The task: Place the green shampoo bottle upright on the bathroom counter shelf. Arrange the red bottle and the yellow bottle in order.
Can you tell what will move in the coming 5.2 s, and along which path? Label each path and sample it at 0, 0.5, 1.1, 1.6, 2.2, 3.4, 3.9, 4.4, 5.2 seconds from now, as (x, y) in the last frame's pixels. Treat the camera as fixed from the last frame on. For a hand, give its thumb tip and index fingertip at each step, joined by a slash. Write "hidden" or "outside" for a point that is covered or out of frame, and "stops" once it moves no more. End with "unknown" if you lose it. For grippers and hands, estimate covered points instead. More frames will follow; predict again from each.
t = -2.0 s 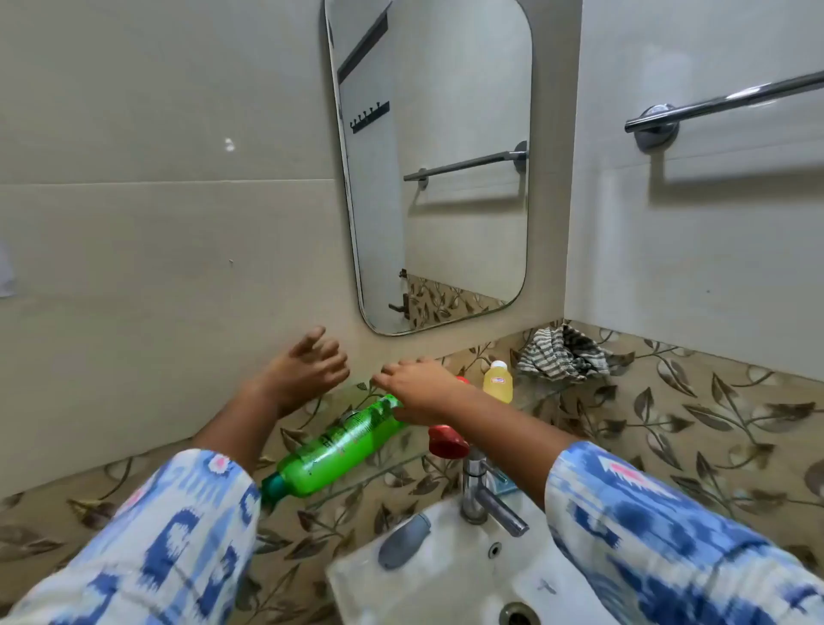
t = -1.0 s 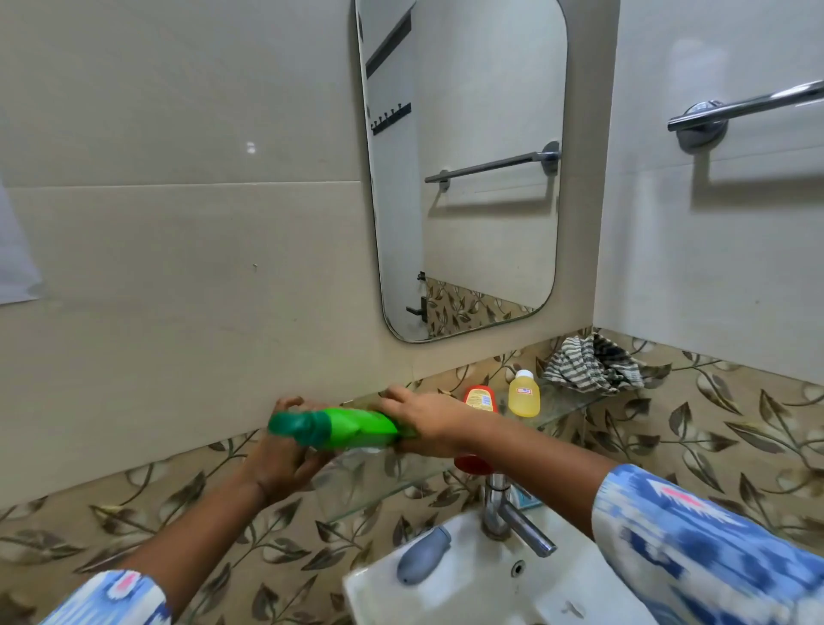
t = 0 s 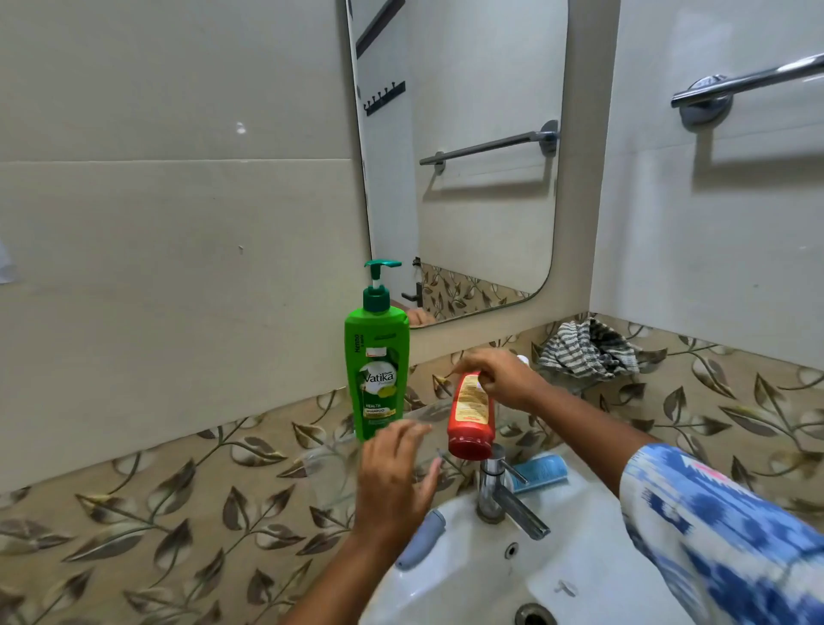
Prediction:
red bottle: (472, 412) (471, 419) (473, 409) (473, 378) (464, 363) stops
small yellow bottle: (520, 377) (520, 377) (520, 377) (520, 377) (520, 377) (521, 379) (518, 382) (532, 359) (526, 359)
left hand: (437, 463)/(429, 428) (401, 394)/(361, 362) (471, 464)/(471, 443) (477, 362)/(462, 348) (440, 436)/(433, 429) (518, 466)/(515, 443) (547, 453)/(539, 427) (551, 450)/(545, 423) (528, 477)/(524, 454)
right hand: (481, 378)/(456, 368) (433, 351)/(419, 316) (498, 405)/(473, 380) (465, 410)/(455, 376) (464, 395)/(466, 364) (558, 379)/(516, 353) (540, 392)/(499, 367) (528, 367)/(527, 351) (532, 396)/(556, 350)

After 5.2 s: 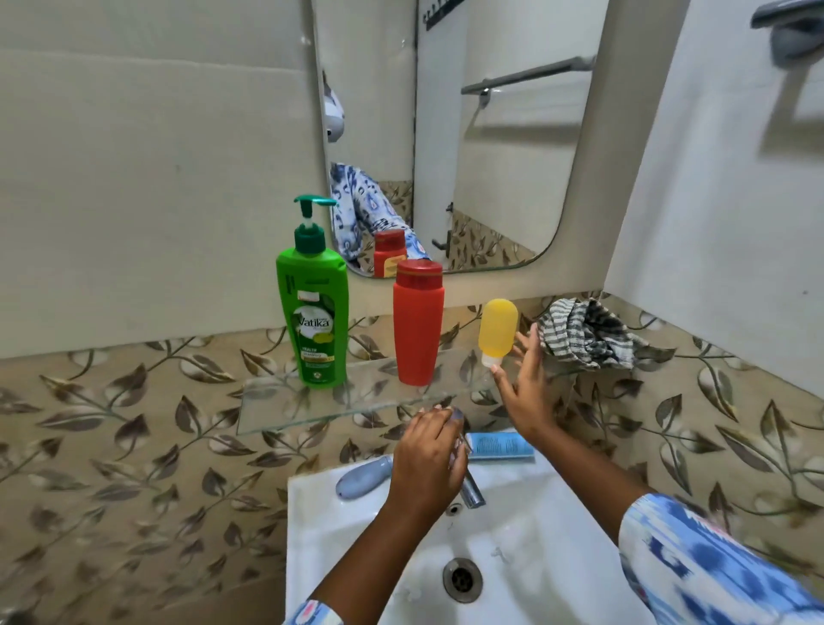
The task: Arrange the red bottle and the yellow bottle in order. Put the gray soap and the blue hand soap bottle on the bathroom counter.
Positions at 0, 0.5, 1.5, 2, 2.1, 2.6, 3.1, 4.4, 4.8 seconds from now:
gray soap bottle: (364, 478) (364, 478) (353, 484) (379, 461) stops
blue hand soap pump bottle: (496, 446) (496, 446) (496, 446) (496, 446) (496, 446) (496, 446) (496, 446) (499, 425) (504, 425)
left hand: (460, 448)/(461, 425) (370, 528)/(370, 498) (320, 511)/(324, 485) (328, 508)/(335, 489) (330, 504)/(337, 486) (366, 496)/(375, 481) (445, 485)/(457, 471) (472, 471)/(484, 457) (465, 474)/(478, 460)
right hand: (495, 368)/(535, 325) (426, 461)/(417, 448) (376, 478)/(365, 462) (375, 484)/(385, 460) (375, 484)/(385, 458) (415, 516)/(417, 488) (540, 508)/(536, 491) (505, 446)/(513, 420) (493, 443)/(515, 427)

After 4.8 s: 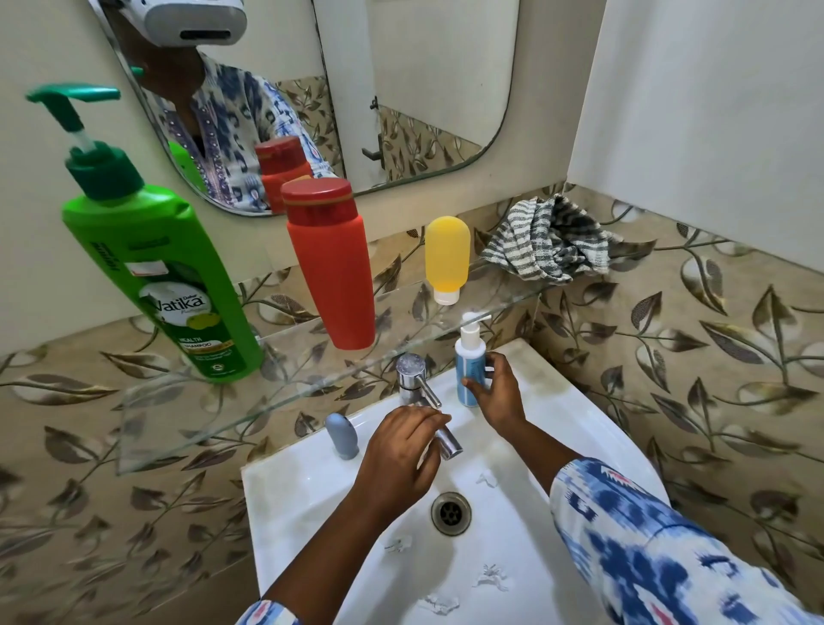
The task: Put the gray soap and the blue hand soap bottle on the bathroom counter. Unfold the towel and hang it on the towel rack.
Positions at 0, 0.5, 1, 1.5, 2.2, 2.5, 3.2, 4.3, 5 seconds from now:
checkered towel: (547, 238) (547, 238) (547, 238) (632, 230) outside outside outside outside outside
left hand: (435, 438)/(447, 418) (435, 437)/(446, 419) (480, 434)/(500, 422) (557, 368)/(572, 351) outside outside outside unknown
right hand: (462, 382)/(483, 359) (474, 400)/(500, 355) (551, 284)/(560, 269) (710, 150)/(702, 144) outside unknown

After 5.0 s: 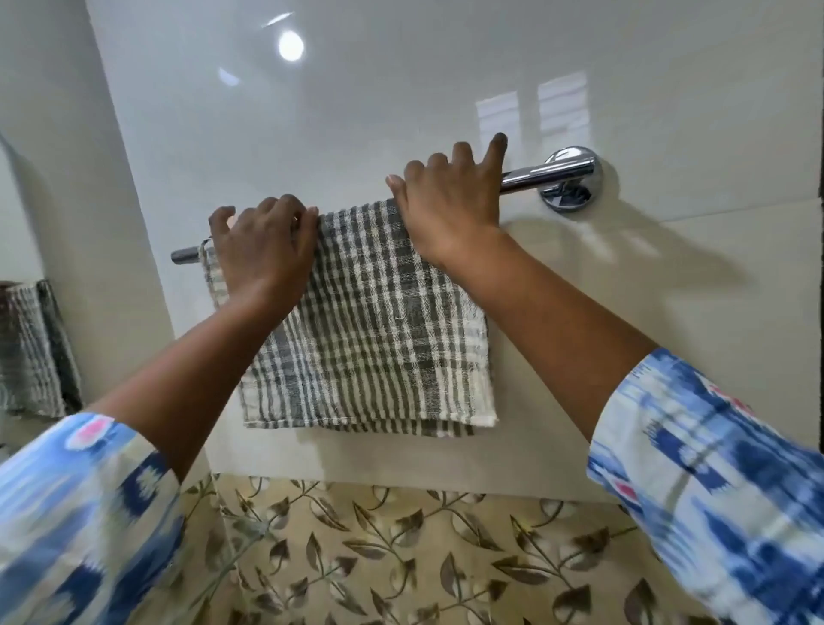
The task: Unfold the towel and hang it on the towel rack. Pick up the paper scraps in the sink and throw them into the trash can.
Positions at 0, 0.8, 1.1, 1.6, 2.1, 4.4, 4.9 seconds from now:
checkered towel: (360, 322) (354, 344) (354, 344) hidden hidden hidden hidden
left hand: (307, 196)/(297, 212) outside/(249, 622) outside outside outside unknown
right hand: (391, 167)/(423, 176) (269, 591)/(266, 590) outside outside outside unknown

